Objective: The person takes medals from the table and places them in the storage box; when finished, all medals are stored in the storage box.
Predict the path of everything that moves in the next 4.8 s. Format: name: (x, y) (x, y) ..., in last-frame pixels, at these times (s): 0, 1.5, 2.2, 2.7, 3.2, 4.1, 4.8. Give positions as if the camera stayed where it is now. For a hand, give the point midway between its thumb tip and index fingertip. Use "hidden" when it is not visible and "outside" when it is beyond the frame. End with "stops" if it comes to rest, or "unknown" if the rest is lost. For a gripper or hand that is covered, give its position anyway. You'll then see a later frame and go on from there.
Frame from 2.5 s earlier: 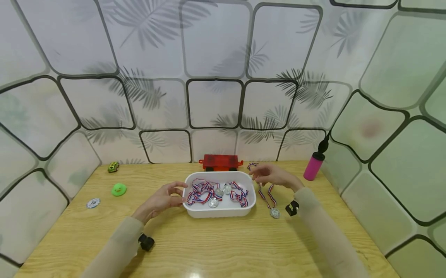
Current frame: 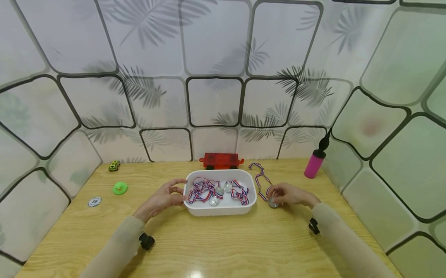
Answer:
silver medal with striped ribbon: (273, 202) (278, 138) (271, 121) (261, 116) (246, 134) (236, 170) (233, 187)
right hand: (271, 200) (278, 136) (273, 120) (262, 115) (248, 133) (237, 168) (232, 186)

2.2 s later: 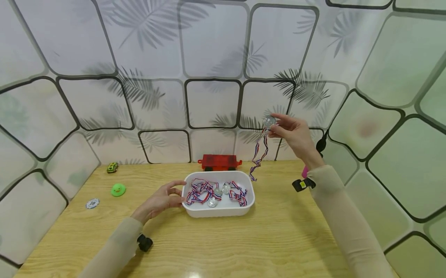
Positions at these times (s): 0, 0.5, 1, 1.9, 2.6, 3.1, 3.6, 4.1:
silver medal with striped ribbon: (269, 123) (259, 118) (244, 135) (234, 171) (231, 188) (227, 195) stops
right hand: (271, 121) (260, 116) (246, 134) (235, 170) (230, 187) (227, 192) (227, 195) (228, 190)

